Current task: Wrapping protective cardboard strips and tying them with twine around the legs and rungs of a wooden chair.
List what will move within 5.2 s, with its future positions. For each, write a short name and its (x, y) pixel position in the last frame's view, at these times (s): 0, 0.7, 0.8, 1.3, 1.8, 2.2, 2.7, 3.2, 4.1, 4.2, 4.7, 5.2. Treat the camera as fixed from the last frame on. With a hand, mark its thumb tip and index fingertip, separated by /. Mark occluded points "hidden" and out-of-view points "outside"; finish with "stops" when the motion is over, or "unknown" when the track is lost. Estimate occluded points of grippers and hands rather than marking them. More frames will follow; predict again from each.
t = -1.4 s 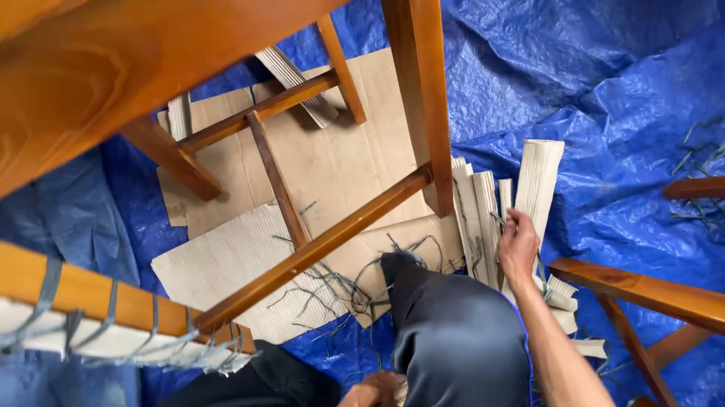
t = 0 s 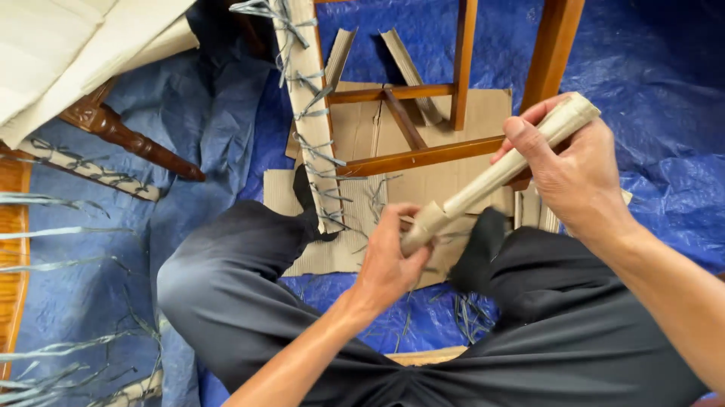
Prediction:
folded cardboard strip with notch: (493, 177) (443, 132) (444, 128) (438, 114) (440, 105) (447, 89) (443, 83) (435, 84) (435, 58) stops
grey twine piece: hidden hidden hidden hidden hidden hidden (442, 195) (400, 184) (413, 148) (413, 145) (417, 128) (411, 135)
left hand: (436, 239)/(421, 208) (397, 142)/(404, 125) (398, 141)/(404, 123) (405, 133)/(415, 112) (410, 125)/(417, 106) (408, 134)/(411, 117) (404, 139)/(409, 122) (408, 126)/(404, 124) (416, 102)/(417, 102) (418, 106)/(419, 106) (416, 131)/(411, 122) (410, 120)/(403, 122)
right hand: (511, 122)/(523, 123) (503, 112)/(505, 117) (499, 115)/(504, 117) (485, 107)/(502, 88) (469, 128)/(471, 115) (438, 179)/(441, 176) (455, 191)/(455, 189) (409, 150)/(405, 149) (416, 165)/(407, 172) (418, 163)/(410, 171) (418, 93)/(424, 109) (466, 127)/(463, 129)

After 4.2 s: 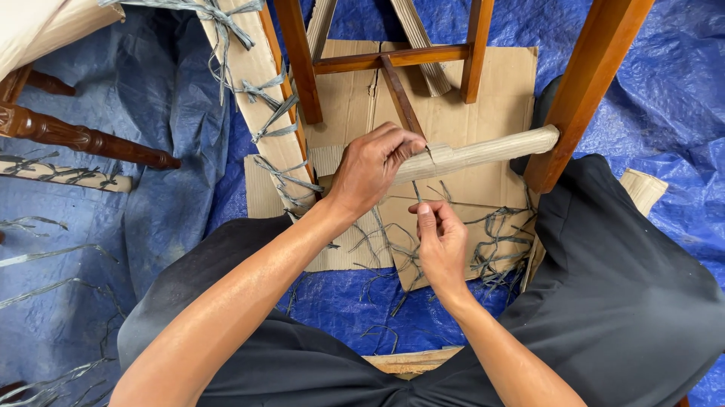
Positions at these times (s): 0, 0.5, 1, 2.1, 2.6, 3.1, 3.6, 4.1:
grey twine piece: (415, 188) (419, 164) (412, 165) (406, 169) (419, 167) (415, 151) (409, 160) (408, 159)
left hand: (419, 144)/(420, 139) (417, 171)/(411, 161) (409, 148)/(401, 147) (404, 105)/(401, 128) (420, 176)/(426, 163) (417, 143)/(410, 138) (432, 159)/(418, 153) (400, 157)/(402, 158)
right hand: (422, 206)/(411, 212) (418, 114)/(426, 130) (485, 161)/(480, 161) (404, 200)/(391, 206) (433, 166)/(426, 182) (418, 162)/(415, 162) (410, 157)/(409, 162) (409, 168)/(412, 167)

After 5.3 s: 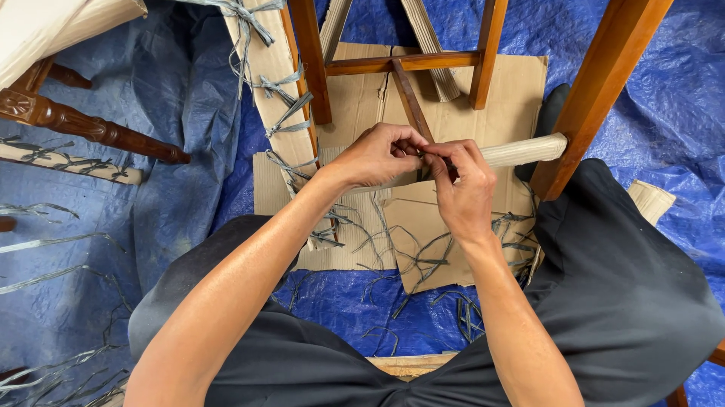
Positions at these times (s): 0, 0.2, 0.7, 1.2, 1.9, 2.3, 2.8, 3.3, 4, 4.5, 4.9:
grey twine piece: (424, 156) (422, 160) (424, 150) (417, 167) (417, 171) (415, 178) (420, 186) (428, 160) (426, 172) (428, 167) (426, 165)
left hand: (420, 162)/(428, 154) (416, 159)/(417, 150) (426, 147)/(419, 137) (411, 123)/(400, 112) (410, 202)/(394, 188) (414, 200)/(423, 205) (421, 216)/(412, 221) (430, 144)/(416, 140) (419, 166)/(412, 141) (418, 158)/(418, 153) (413, 156)/(403, 152)
right hand: (431, 155)/(430, 147) (430, 158)/(429, 150) (428, 157)/(433, 156) (429, 185)/(432, 186) (417, 159)/(425, 155) (415, 161)/(422, 157) (426, 161)/(426, 162) (422, 157)/(417, 159) (431, 162)/(431, 151) (431, 158)/(440, 149) (440, 178)/(453, 173)

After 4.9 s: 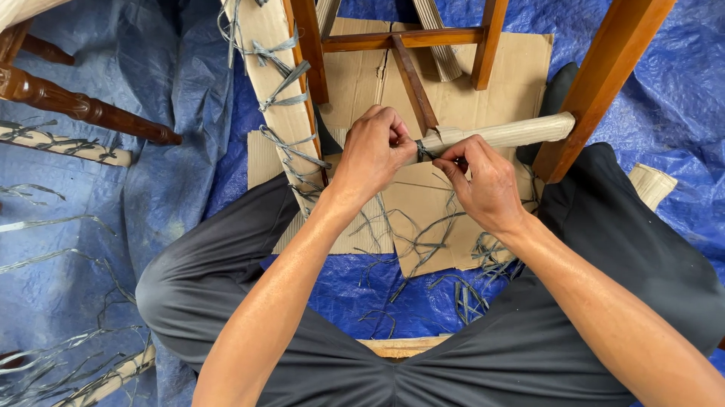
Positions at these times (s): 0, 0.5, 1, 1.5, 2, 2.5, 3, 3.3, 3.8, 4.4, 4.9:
grey twine piece: hidden (452, 202) (445, 193) (391, 186) (388, 145) (391, 148) (393, 146) (392, 151) (396, 177) (388, 177) (412, 199)
left hand: (409, 141)/(399, 137) (403, 150)/(406, 125) (378, 160)/(382, 139) (401, 141)/(372, 149) (391, 131)/(387, 137) (392, 176)/(390, 162) (395, 150)/(381, 151) (390, 145)/(377, 149) (394, 173)/(399, 160) (385, 173)/(397, 159) (408, 200)/(413, 186)
right hand: (437, 164)/(450, 158) (469, 196)/(474, 201) (438, 213)/(446, 215) (395, 169)/(391, 171) (395, 185)/(384, 193) (392, 97)/(391, 118) (469, 179)/(453, 180) (386, 181)/(386, 162) (401, 191)/(398, 197) (395, 175)/(395, 169) (396, 178)/(393, 160)

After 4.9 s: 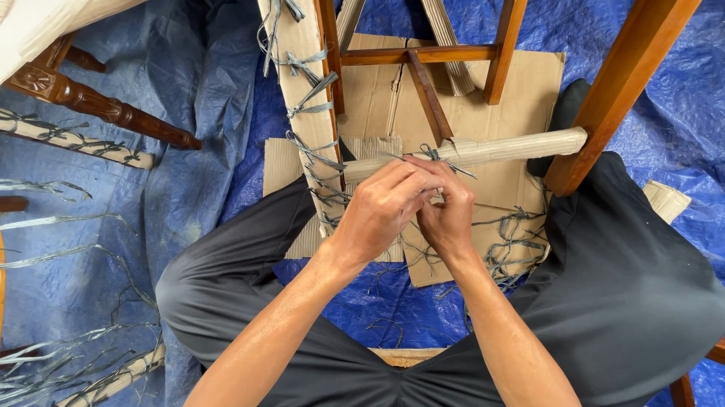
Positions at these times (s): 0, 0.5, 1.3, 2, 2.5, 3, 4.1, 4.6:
grey twine piece: (433, 197) (427, 179) (412, 164) (407, 164) (402, 164) (395, 145) (410, 159) (409, 161)
left hand: (430, 196)/(437, 182) (407, 165)/(408, 166) (416, 140)/(408, 140) (404, 200)/(391, 183) (402, 186)/(416, 193) (407, 151)/(399, 160) (405, 158)/(397, 129) (401, 153)/(405, 144)
right hand: (417, 177)/(414, 160) (415, 176)/(415, 169) (418, 170)/(428, 169) (422, 147)/(424, 142) (404, 144)/(407, 144) (408, 152)/(407, 149) (416, 155)/(413, 142) (416, 156)/(420, 147)

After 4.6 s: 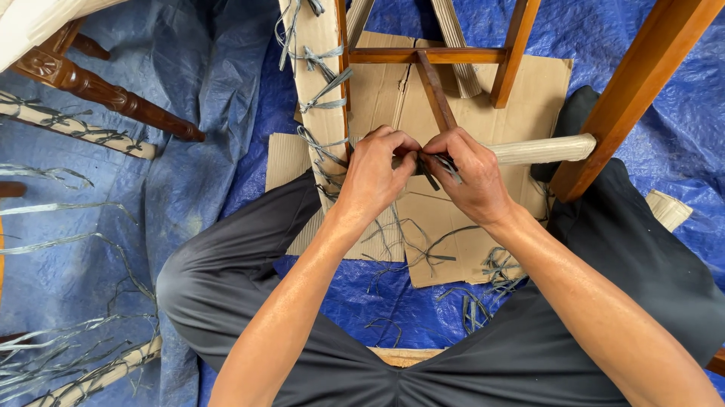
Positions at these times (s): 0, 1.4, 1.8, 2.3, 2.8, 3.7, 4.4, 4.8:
grey twine piece: hidden (410, 231) (400, 206) (391, 224) (401, 167) (389, 197) (403, 144) (400, 183)
left hand: (411, 156)/(415, 148) (388, 206)/(394, 191) (387, 186)/(391, 152) (430, 157)/(395, 139) (421, 164)/(410, 136) (386, 186)/(390, 170) (396, 158)/(391, 154) (401, 170)/(401, 160)
right hand: (425, 160)/(431, 152) (411, 245)/(416, 239) (405, 196)/(404, 195) (402, 178)/(397, 172) (395, 196)/(388, 196) (408, 163)/(400, 171) (392, 193)/(392, 185) (390, 197)/(382, 198)

